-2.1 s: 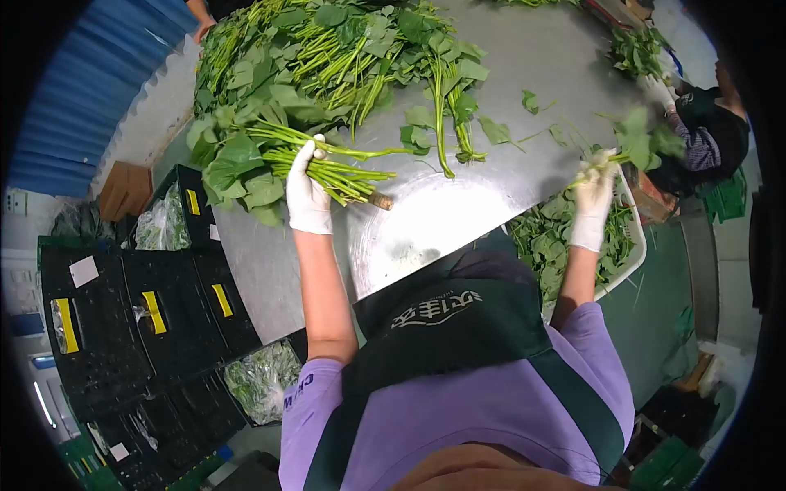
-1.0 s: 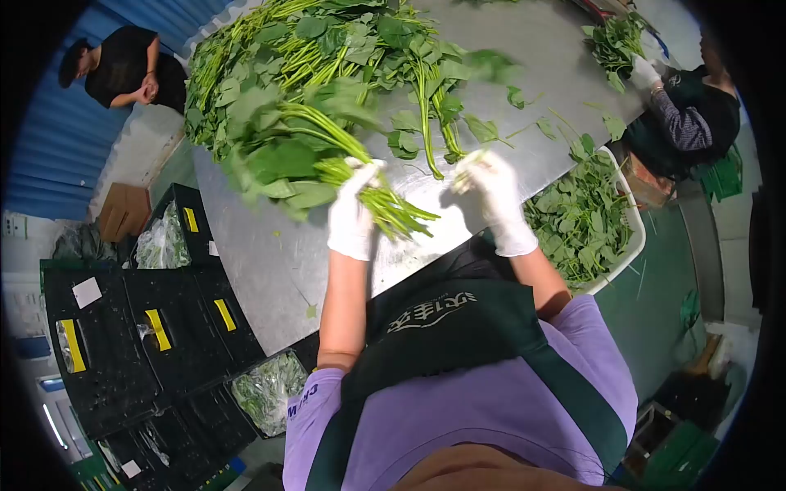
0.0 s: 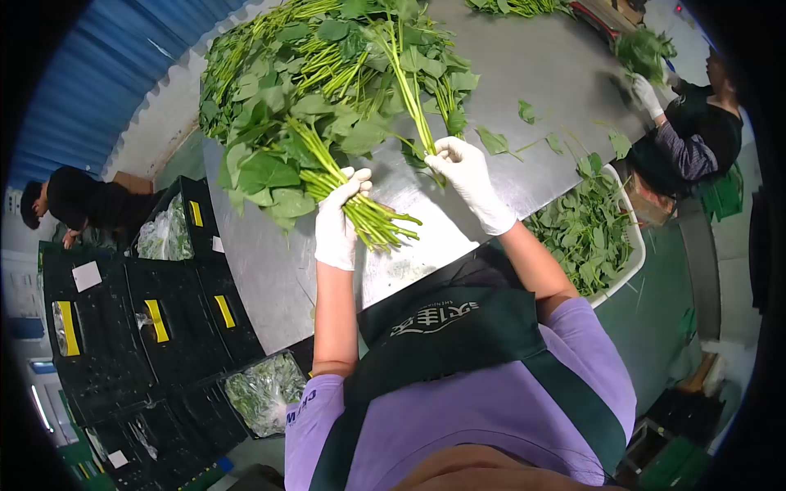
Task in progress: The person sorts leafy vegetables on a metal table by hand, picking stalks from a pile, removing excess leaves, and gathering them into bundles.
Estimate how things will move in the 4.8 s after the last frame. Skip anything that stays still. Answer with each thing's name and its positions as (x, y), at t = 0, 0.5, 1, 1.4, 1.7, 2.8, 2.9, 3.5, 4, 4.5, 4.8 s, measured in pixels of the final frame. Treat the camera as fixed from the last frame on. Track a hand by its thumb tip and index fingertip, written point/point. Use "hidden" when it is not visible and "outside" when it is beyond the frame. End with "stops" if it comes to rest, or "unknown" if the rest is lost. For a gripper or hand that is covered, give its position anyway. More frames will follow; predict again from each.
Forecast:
bundle of leafy stalks: (313, 178) (322, 173) (337, 162) (324, 165) (272, 179) (278, 196) (286, 190) (306, 186) (310, 173) (284, 181) (331, 167)
long leafy stalk: (403, 80) (336, 117) (335, 124) hidden hidden hidden hidden hidden hidden hidden hidden
long leafy stalk: (448, 101) (448, 101) (448, 101) (448, 101) (448, 101) (448, 101) (448, 101) (485, 48) (336, 107) hidden hidden
left hand: (353, 184)/(348, 172) (362, 170)/(352, 158) (379, 177)/(370, 167) (374, 173)/(356, 164) (316, 173)/(305, 164) (305, 181)/(310, 188) (318, 184)/(320, 187) (344, 188)/(342, 184) (356, 174)/(348, 164) (336, 187)/(327, 176) (372, 194)/(367, 179)
right hand: (429, 159)/(431, 155) (406, 187)/(412, 178) (394, 193)/(394, 187) (440, 164)/(432, 166) (594, 152)/(567, 135) (531, 138)/(523, 135) (476, 149)/(480, 148) (475, 129)/(470, 128) (413, 185)/(410, 180) (518, 133)/(512, 132) (412, 211)/(404, 215)

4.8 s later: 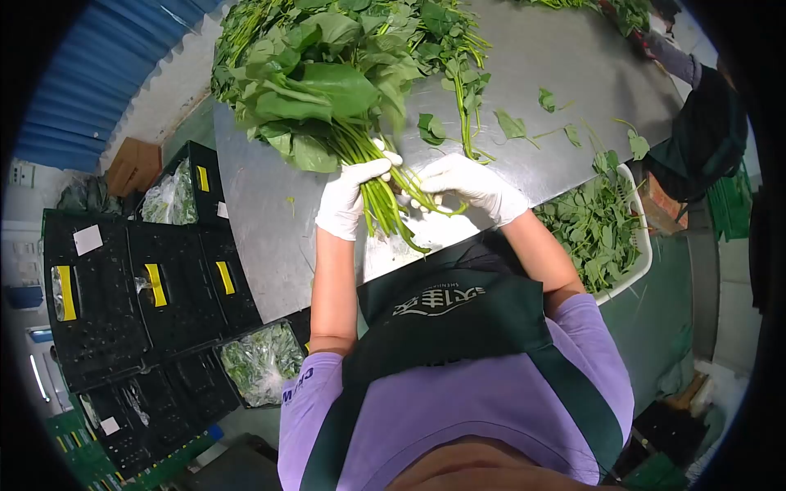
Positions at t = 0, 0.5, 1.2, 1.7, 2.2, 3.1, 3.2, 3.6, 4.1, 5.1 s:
bundle of leafy stalks: (344, 133) (320, 138) (308, 142) (303, 158) (348, 131) (352, 118) (351, 116) (301, 122) (358, 118) (264, 156)
leafy stalk with curved end: (461, 98) (461, 98) (461, 98) (470, 88) (378, 75) hidden hidden hidden hidden hidden
left hand: (385, 163)/(380, 147) (371, 150)/(365, 142) (356, 156)/(346, 147) (349, 164)/(343, 158) (390, 138)/(382, 128) (405, 142)/(391, 131) (412, 142)/(397, 129) (362, 133)/(345, 123) (411, 160)/(396, 141) (297, 153)/(301, 149)
right hand: (424, 185)/(416, 188) (610, 158)/(604, 145) (568, 115)/(557, 103) (481, 125)/(485, 132) (438, 170)/(448, 164) (489, 133)/(481, 134) (524, 135)/(517, 136) (617, 153)/(614, 147) (407, 143)/(409, 137) (512, 124)/(512, 124)

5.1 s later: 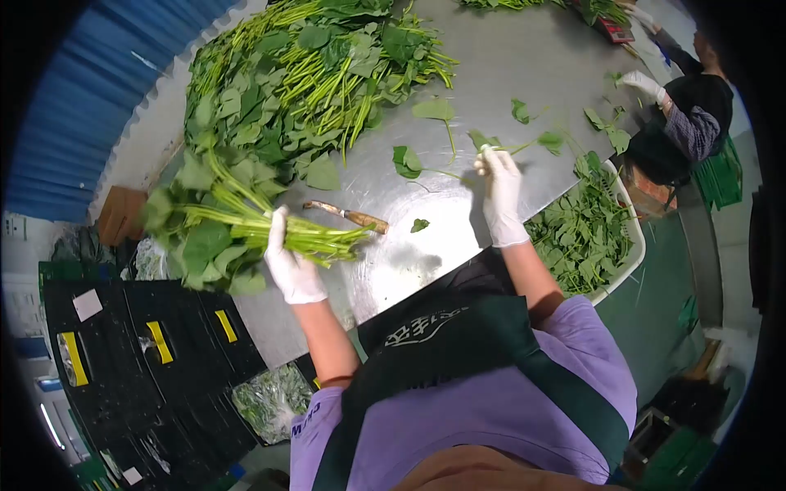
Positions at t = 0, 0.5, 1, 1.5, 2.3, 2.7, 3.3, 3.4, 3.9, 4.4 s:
bundle of leafy stalks: (243, 223) (241, 245) (219, 268) (208, 307) (217, 322) (248, 243) (296, 191) (330, 149) (369, 35) (371, 69)
dark green loose leaf: (407, 162) (458, 126) hidden hidden hidden hidden hidden hidden hidden hidden
broad leaf with thin stem: (432, 109) (451, 104) hidden hidden hidden hidden hidden hidden hidden hidden
left hand: (274, 217)/(278, 210) (259, 244)/(267, 240) (240, 263)/(239, 255) (234, 299)/(232, 295) (247, 310)/(244, 304) (296, 244)/(291, 234) (250, 401)/(218, 355) outside outside outside/(183, 465)
right hand: (486, 152)/(486, 152) (439, 121)/(449, 102) (596, 185)/(608, 181) (357, 71)/(322, 52) (394, 49)/(370, 45) (337, 230)/(307, 173) (325, 245)/(320, 236) (344, 214)/(339, 207) (353, 215)/(349, 206) (363, 205)/(359, 195)

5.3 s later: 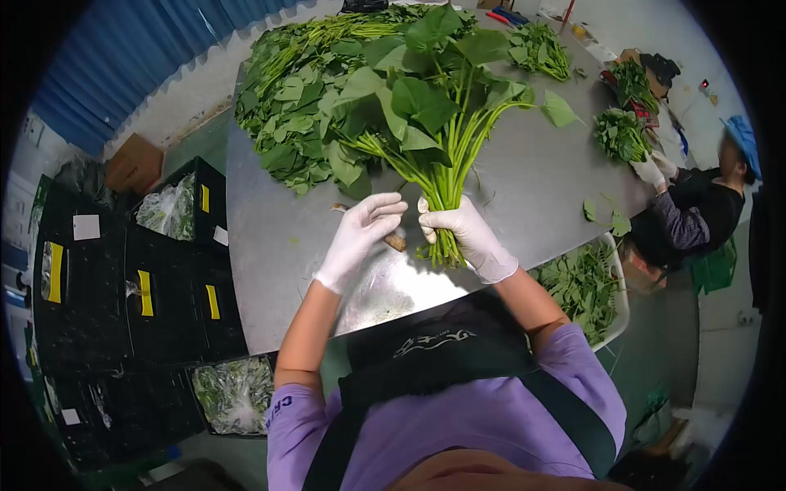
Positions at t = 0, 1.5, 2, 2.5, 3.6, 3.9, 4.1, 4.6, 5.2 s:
bundle of leafy stalks: (442, 141) (277, 218) (330, 230) (352, 213) (362, 198) (317, 218) (312, 224) (293, 231) (288, 232)
short leafy stalk: hidden (458, 98) (433, 138) (381, 172) hidden hidden hidden hidden hidden
left hand: (396, 220)/(401, 200) (301, 214)/(308, 207) (348, 219)/(357, 216) (392, 212)/(399, 209) (394, 208)/(401, 204) (346, 212)/(351, 205) (345, 220)/(348, 214) (316, 223)/(321, 218) (311, 233)/(317, 227)
right hand: (424, 218)/(425, 212) (469, 87)/(459, 76) (450, 189)/(458, 172) (406, 226)/(411, 204) (509, 219)/(500, 217) (520, 184)/(511, 176) (429, 111)/(429, 97) (494, 190)/(492, 179) (446, 115)/(419, 81)

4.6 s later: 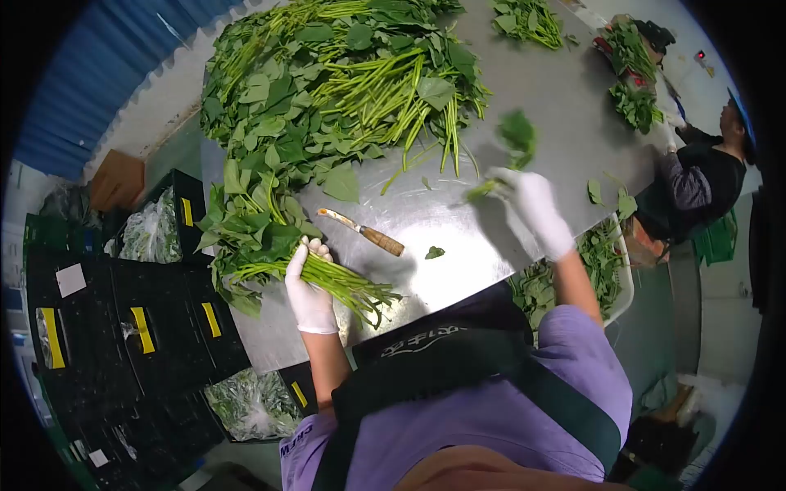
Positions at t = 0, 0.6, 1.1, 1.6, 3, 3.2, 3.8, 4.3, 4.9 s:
bundle of leafy stalks: (276, 260) (271, 264) (268, 275) (297, 249) (372, 225) (374, 218) (406, 211) (342, 210) (363, 223)
handful of leafy stalks: (411, 88) (411, 88) (412, 83) (498, 149) (520, 165) stops
long leafy stalk: hidden hidden hidden hidden (426, 114) (384, 135) (420, 162) hidden hidden
long leafy stalk: hidden hidden hidden hidden (553, 200) (553, 200) (553, 200) (553, 200) (554, 178)
left hand: (301, 248)/(306, 240) (296, 262)/(303, 252) (292, 268)/(297, 260) (323, 245)/(329, 237) (406, 220)/(408, 213) (408, 214)/(414, 206) (446, 225)/(441, 216) (377, 207)/(370, 197) (392, 223)/(390, 215)
right hand: (498, 189)/(495, 176) (435, 98)/(401, 64) (433, 77)/(417, 68) (540, 174)/(515, 157) (475, 223)/(483, 223) (469, 240)/(474, 242) (466, 240)/(461, 239) (635, 244)/(614, 219) (561, 204)/(559, 208)

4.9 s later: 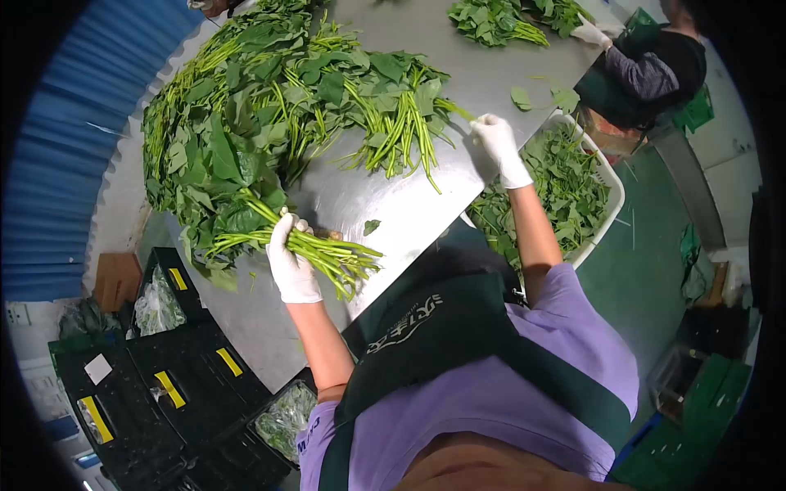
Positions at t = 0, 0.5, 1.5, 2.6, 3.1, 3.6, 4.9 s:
bundle of leafy stalks: (264, 227) (269, 226) (278, 227) (314, 192) (319, 196) (297, 200) (286, 221)
long leafy stalk: (440, 103) (384, 93) (312, 106) (297, 155) hidden hidden hidden
left hand: (286, 217)/(286, 211) (297, 213)/(297, 209) (302, 213)/(307, 213) (349, 196)/(358, 189) (363, 205)/(361, 195) (332, 201)/(337, 197) (309, 218)/(317, 209)
right hand: (472, 126)/(474, 130) (414, 122)/(407, 117) (355, 187)/(341, 184) (388, 199)/(378, 193) (374, 186)/(365, 171) (428, 175)/(431, 160) (345, 209)/(340, 205)

